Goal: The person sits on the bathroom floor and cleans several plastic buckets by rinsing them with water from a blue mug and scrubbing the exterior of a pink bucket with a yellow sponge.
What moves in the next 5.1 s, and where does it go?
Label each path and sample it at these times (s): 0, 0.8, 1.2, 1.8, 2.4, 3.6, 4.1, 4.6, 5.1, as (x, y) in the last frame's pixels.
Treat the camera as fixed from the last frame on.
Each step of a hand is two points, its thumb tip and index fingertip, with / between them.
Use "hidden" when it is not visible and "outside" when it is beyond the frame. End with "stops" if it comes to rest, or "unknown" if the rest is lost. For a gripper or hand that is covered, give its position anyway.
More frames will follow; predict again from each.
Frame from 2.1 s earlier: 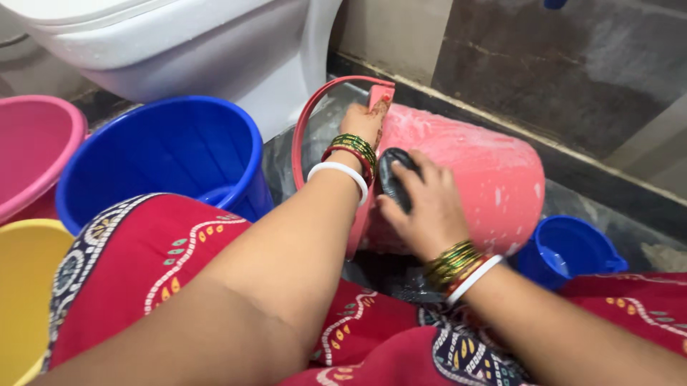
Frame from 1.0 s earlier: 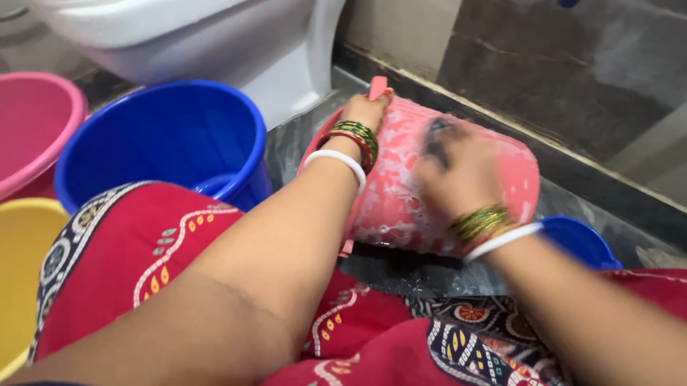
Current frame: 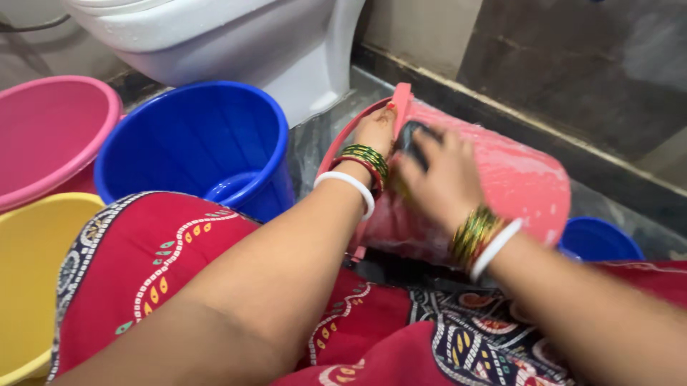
salmon-pink plastic bucket: (467, 188) (451, 171) (455, 188) (448, 184) (440, 186) (442, 156) (429, 198) (441, 195) (439, 203)
black scrub brush with yellow bristles: (410, 152) (397, 182) (513, 156) (508, 157) (524, 166) (579, 120) (429, 175) (495, 137) (458, 130)
left hand: (390, 107)/(400, 116) (393, 93)/(382, 98) (410, 110)/(398, 100) (404, 94)/(390, 100) (396, 105)/(381, 101) (342, 141)/(340, 135) (353, 191)/(346, 195) (399, 139)/(370, 124) (393, 127)/(373, 119)
right hand: (402, 158)/(420, 130) (400, 207)/(408, 162) (494, 156)/(515, 136) (485, 168)/(510, 140) (502, 177)/(522, 155) (590, 80)/(572, 96) (424, 192)/(422, 155) (476, 150)/(481, 122) (442, 140)/(449, 116)

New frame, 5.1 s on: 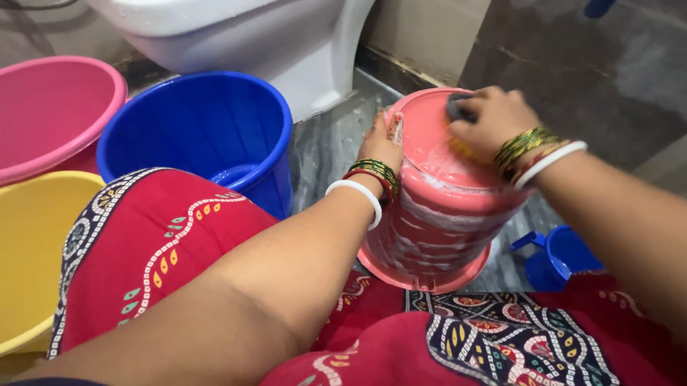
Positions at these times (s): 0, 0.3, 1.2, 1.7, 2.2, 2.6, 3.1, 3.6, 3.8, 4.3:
salmon-pink plastic bucket: (442, 193) (453, 190) (449, 191) (432, 179) (442, 187) (444, 180) (455, 182) (453, 183) (450, 183) (449, 187)
black scrub brush with yellow bristles: (465, 120) (449, 97) (434, 97) (489, 137) (436, 150) (436, 143) (486, 82) (426, 120) (454, 87) (439, 156)
left hand: (400, 116)/(380, 108) (412, 126)/(385, 116) (415, 129)/(387, 115) (396, 127)/(371, 98) (389, 120)/(390, 103) (391, 115)/(391, 97) (421, 131)/(396, 100) (402, 113)/(394, 94) (401, 121)/(391, 102) (399, 118)/(389, 101)
right hand: (449, 129)/(456, 107) (439, 109)/(443, 86) (420, 100)/(428, 79) (468, 132)/(484, 126) (437, 163)/(431, 135) (438, 154)/(433, 128) (470, 92)/(483, 77) (415, 126)/(422, 108) (441, 94)/(455, 84) (432, 164)/(446, 147)

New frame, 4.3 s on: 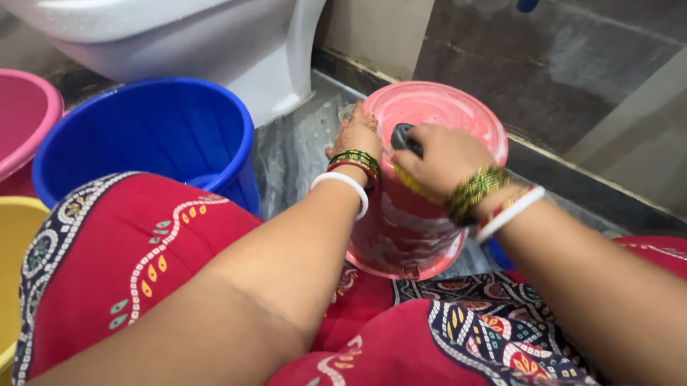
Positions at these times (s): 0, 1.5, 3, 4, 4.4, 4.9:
salmon-pink plastic bucket: (421, 182) (430, 167) (427, 179) (434, 167) (434, 173) (433, 183)
black scrub brush with yellow bristles: (410, 152) (397, 70) (469, 172) (388, 80) (494, 101) (396, 128)
left hand: (370, 117)/(359, 101) (384, 116)/(334, 90) (379, 120)/(362, 98) (389, 114)/(334, 91) (386, 120)/(347, 93) (340, 101)/(373, 103)
right hand: (405, 160)/(416, 143) (388, 80)/(389, 64) (459, 185)/(476, 154) (377, 88)/(376, 66) (479, 99)/(494, 101) (388, 139)/(395, 115)

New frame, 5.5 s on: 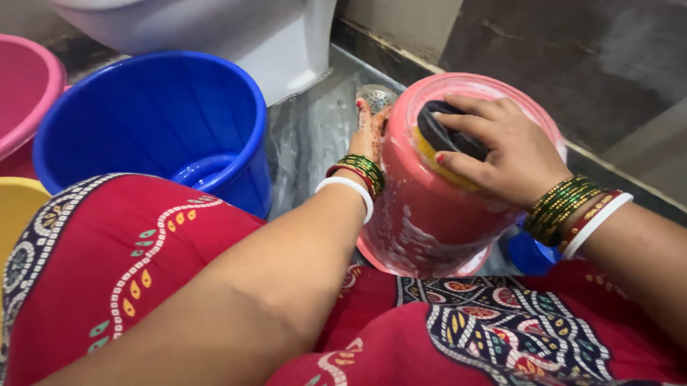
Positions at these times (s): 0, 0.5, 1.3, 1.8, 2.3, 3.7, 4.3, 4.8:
salmon-pink plastic bucket: (451, 182) (460, 196) (470, 201) (462, 197) (466, 196) (476, 200) (475, 187) (479, 184)
black scrub brush with yellow bristles: (451, 139) (433, 89) (448, 175) (521, 218) (594, 221) (540, 122) (618, 155) (626, 153)
left hand: (359, 103)/(398, 107) (366, 112)/(402, 123) (437, 129)/(432, 111) (432, 134)/(425, 112) (427, 135)/(422, 112) (382, 191)/(380, 180) (381, 234)/(373, 227) (384, 236)/(375, 234)
right hand: (440, 166)/(436, 124) (416, 100)/(420, 75) (456, 208)/(434, 165) (526, 250)/(498, 207) (591, 252)/(575, 203) (531, 118)/(541, 95) (600, 140)/(645, 118) (612, 135)/(652, 113)

